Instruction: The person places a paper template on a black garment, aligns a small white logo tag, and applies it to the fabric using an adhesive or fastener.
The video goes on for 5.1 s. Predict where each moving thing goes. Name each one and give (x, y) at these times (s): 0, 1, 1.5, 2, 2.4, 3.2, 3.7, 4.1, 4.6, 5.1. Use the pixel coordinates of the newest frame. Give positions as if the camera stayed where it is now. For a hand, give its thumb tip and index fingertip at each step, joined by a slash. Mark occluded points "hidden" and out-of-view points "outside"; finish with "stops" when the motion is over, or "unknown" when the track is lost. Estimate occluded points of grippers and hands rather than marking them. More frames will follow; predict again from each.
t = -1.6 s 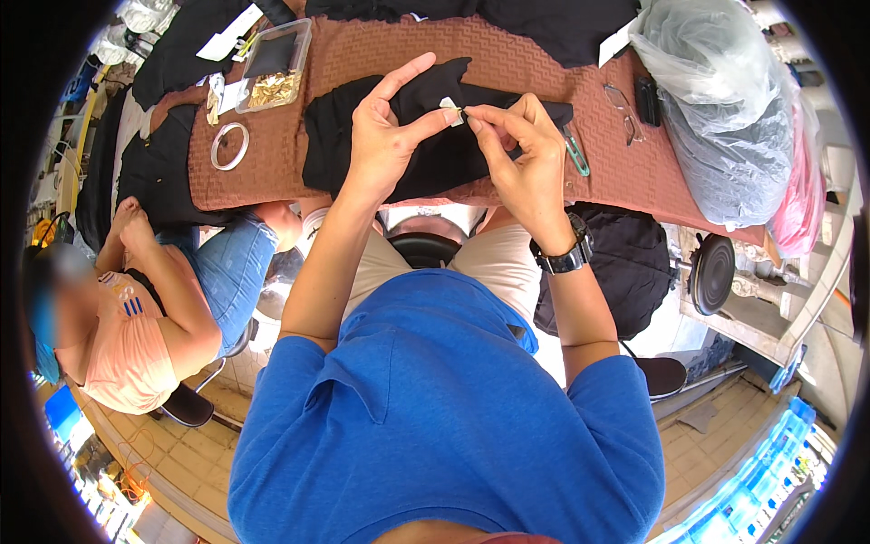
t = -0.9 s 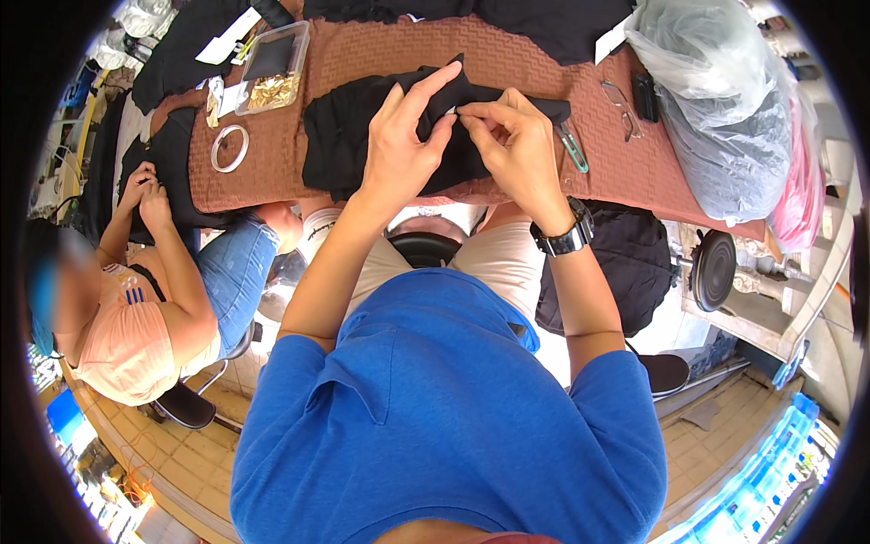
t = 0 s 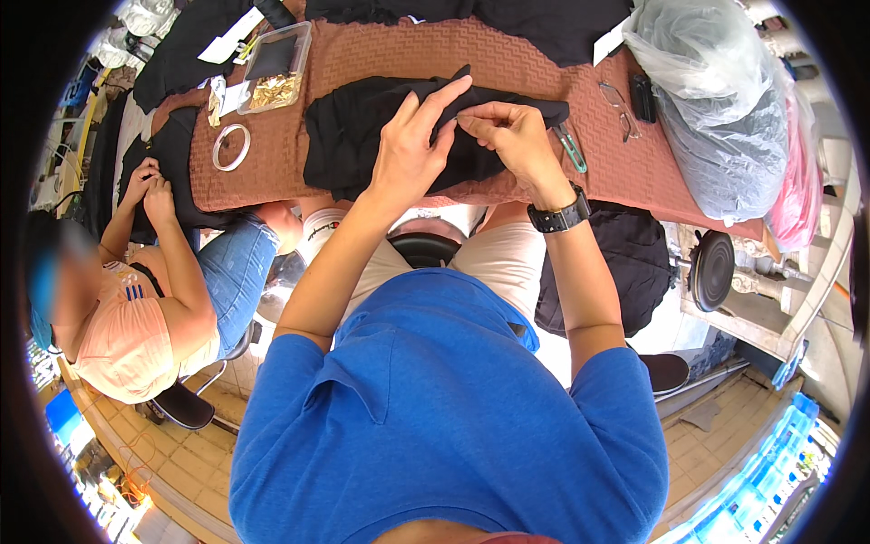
black garment: (457, 150) (429, 142) (429, 143) (428, 143) (438, 147) (434, 131) (432, 127) (431, 115) (427, 127) (426, 119)
sewing needle: hidden (449, 107) (451, 107) (451, 108) (453, 112) (453, 108) (446, 118) (440, 125) (433, 134) (437, 125)
left hand: (450, 127)/(459, 82) (439, 106)/(416, 56) (442, 108)/(418, 58) (440, 107)/(419, 59) (442, 114)/(433, 60) (438, 109)/(443, 75) (381, 88)/(436, 129) (361, 93)/(419, 119) (401, 126)/(417, 129) (419, 122)/(424, 122)
right hand: (463, 123)/(460, 116) (461, 115)/(455, 103) (462, 114)/(456, 103) (463, 116)/(455, 105) (465, 116)/(459, 108) (473, 38)/(449, 51) (427, 103)/(413, 92) (438, 86)/(430, 76) (421, 202)/(422, 188) (447, 128)/(454, 116)

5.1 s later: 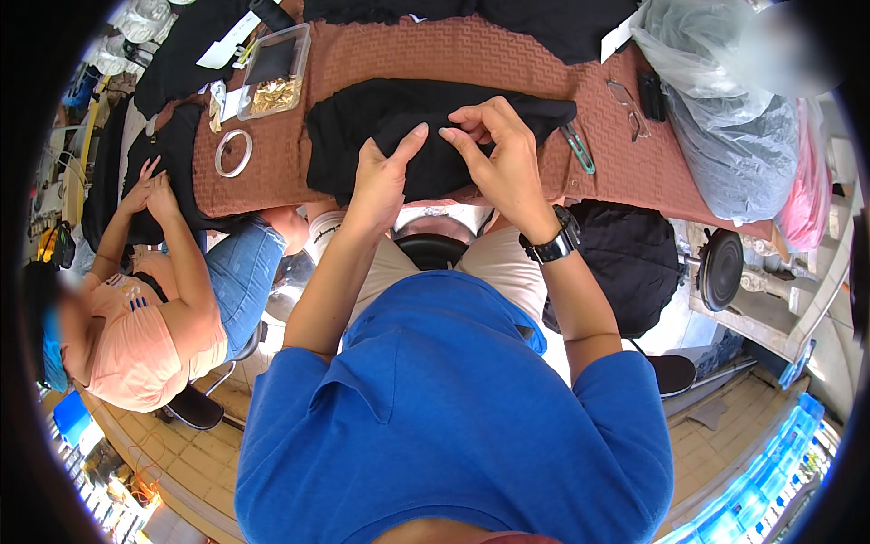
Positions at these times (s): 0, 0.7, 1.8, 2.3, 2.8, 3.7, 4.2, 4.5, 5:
black garment: (430, 122) (428, 142) (434, 129) (437, 135) (450, 114) (417, 96) (454, 114) (452, 121) (422, 105)
sewing needle: (440, 129) (433, 127) hidden hidden hidden (464, 92) (475, 91) (464, 92) (465, 94)
left hand: (422, 127)/(428, 126) (420, 125)/(426, 129) (455, 135)/(460, 131) (465, 146)/(472, 151) (395, 20)/(417, 20) (442, 90)/(459, 90) (436, 88)/(459, 87) (434, 93)/(458, 94) (444, 89)/(470, 90)
right hand: (451, 132)/(458, 120) (442, 128)/(450, 118) (364, 268)/(344, 257) (370, 303)/(349, 302) (402, 272)/(393, 267) (469, 98)/(477, 99) (485, 96)/(492, 101) (467, 98)/(478, 105) (474, 99)/(484, 102)

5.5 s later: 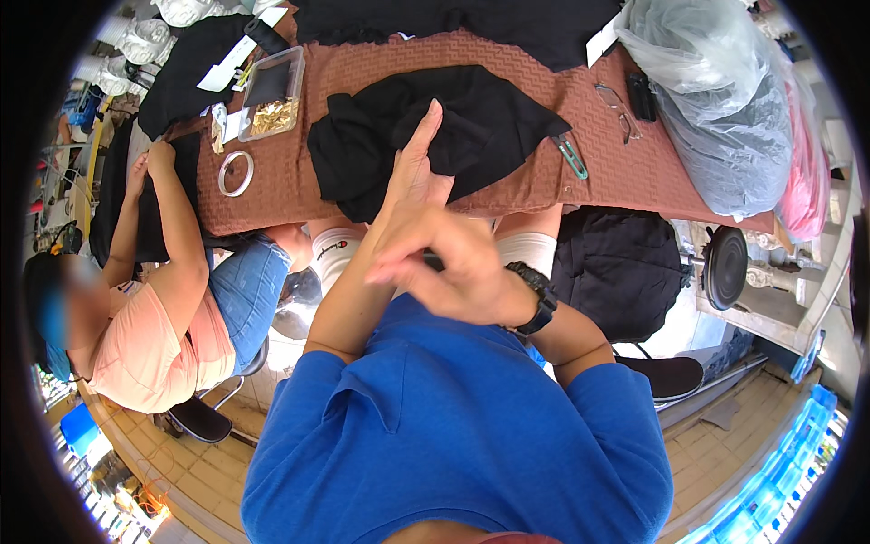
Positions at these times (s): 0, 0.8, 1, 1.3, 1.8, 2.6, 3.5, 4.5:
black garment: (449, 133) (440, 138) (447, 141) (436, 146) (403, 134) (404, 134) (401, 133) (397, 131)
left hand: (436, 103)/(451, 111) (421, 107)/(440, 107) (426, 108)/(448, 108) (426, 105)/(445, 108) (425, 114)/(442, 121) (433, 117)/(442, 125) (430, 114)/(435, 117) (421, 114)/(431, 119)
right hand: (378, 267)/(388, 255) (450, 110)/(466, 118) (456, 109)/(471, 115) (452, 132)/(460, 131) (443, 141)/(447, 127) (446, 136)/(448, 123) (440, 133)/(442, 123) (434, 131)/(436, 118)

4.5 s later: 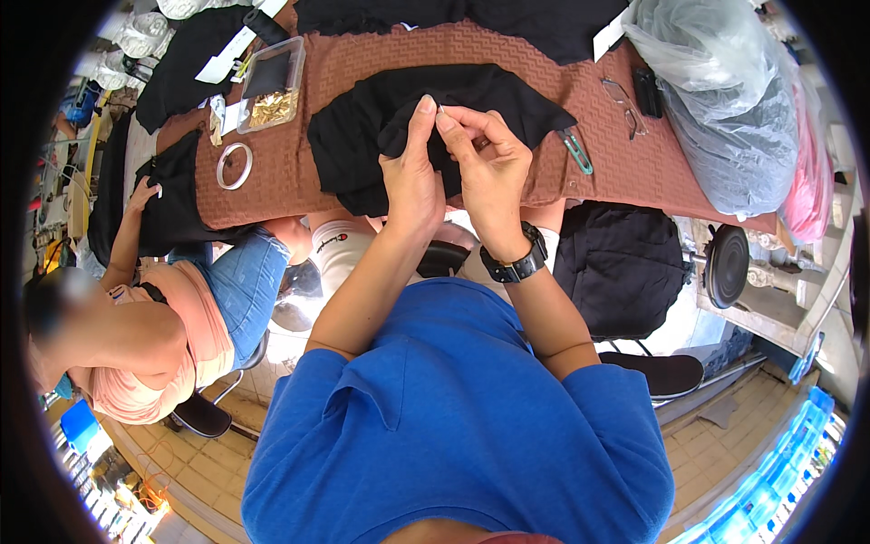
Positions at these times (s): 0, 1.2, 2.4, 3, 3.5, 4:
black garment: (400, 122) (400, 123) (436, 140) stops
right hand: (438, 124)/(440, 110) (436, 121)/(437, 110) (452, 113)/(456, 107) (478, 104)/(480, 105) (453, 111)/(449, 115) (462, 122)/(461, 122)

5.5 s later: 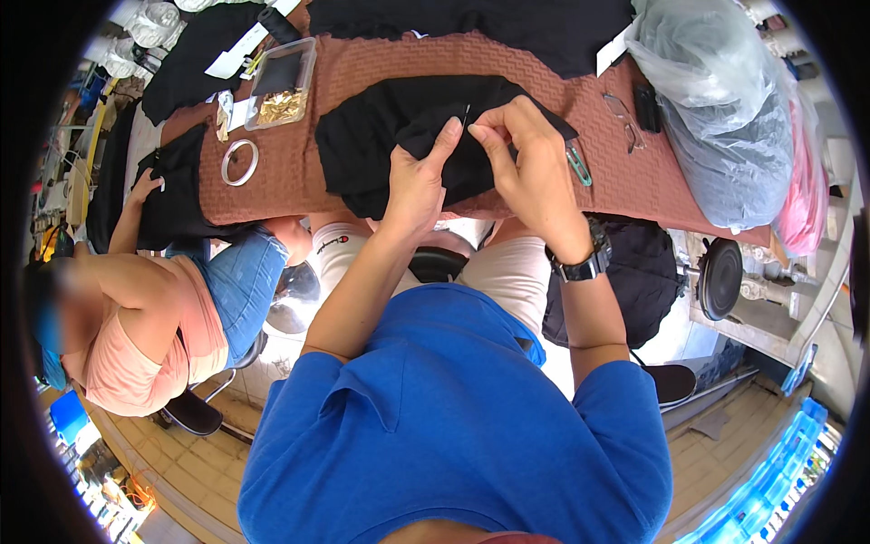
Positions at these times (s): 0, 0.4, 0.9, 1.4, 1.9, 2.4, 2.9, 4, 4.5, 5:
black garment: (424, 131) (430, 129) (429, 129) (423, 130) (427, 130) (431, 130) (423, 131) (435, 143) stops
sewing needle: (466, 116) (466, 114) (465, 112) (464, 110) (460, 114) hidden hidden (438, 112) stops
left hand: (454, 123)/(463, 115) (471, 124)/(479, 133) (462, 123)/(468, 126) (455, 124)/(463, 124) (456, 126)/(463, 115) (452, 130)/(460, 137) (443, 130)/(452, 136) (419, 118)/(431, 119) (412, 119)/(425, 123) (415, 120)/(428, 115)
right hand: (480, 132)/(488, 130) (474, 152)/(480, 147) (468, 149)/(474, 143) (464, 143)/(471, 133) (464, 115)/(466, 116) (581, 31)/(569, 31) (606, 40)/(596, 39) (456, 119)/(451, 110) (450, 125)/(439, 110) (457, 123)/(448, 111)

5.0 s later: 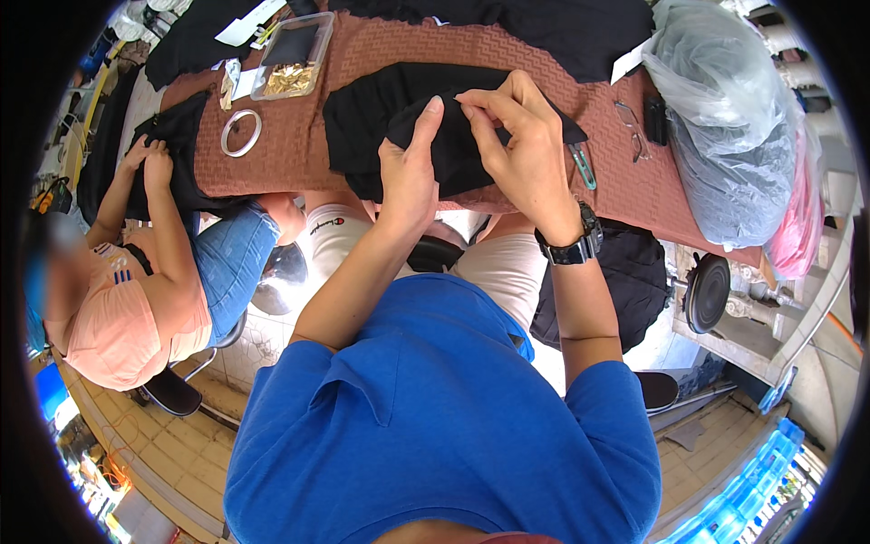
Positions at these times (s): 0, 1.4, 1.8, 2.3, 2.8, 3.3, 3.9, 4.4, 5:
black garment: (449, 133) (448, 124) (444, 127) (442, 127) (442, 135) (445, 142) (449, 144) (442, 147) (431, 111)
small white logo tag: hidden hidden hidden (456, 85) (449, 119) (454, 129) (451, 129) (449, 133) (452, 122)
left hand: (433, 104)/(447, 101) (422, 104)/(440, 100) (406, 146)/(403, 109) (397, 68)/(410, 72) (404, 101)/(424, 114) (410, 112)/(434, 123) (403, 130)/(420, 117) (429, 118)/(438, 118) (437, 124)/(444, 121)
right hand: (477, 112)/(470, 99) (482, 153)/(499, 103) (480, 102)/(469, 72) (437, 53)/(434, 47) (438, 90)/(437, 87) (433, 92)/(439, 96) (422, 77)/(426, 82) (427, 80)/(431, 78) (454, 139)/(460, 128)

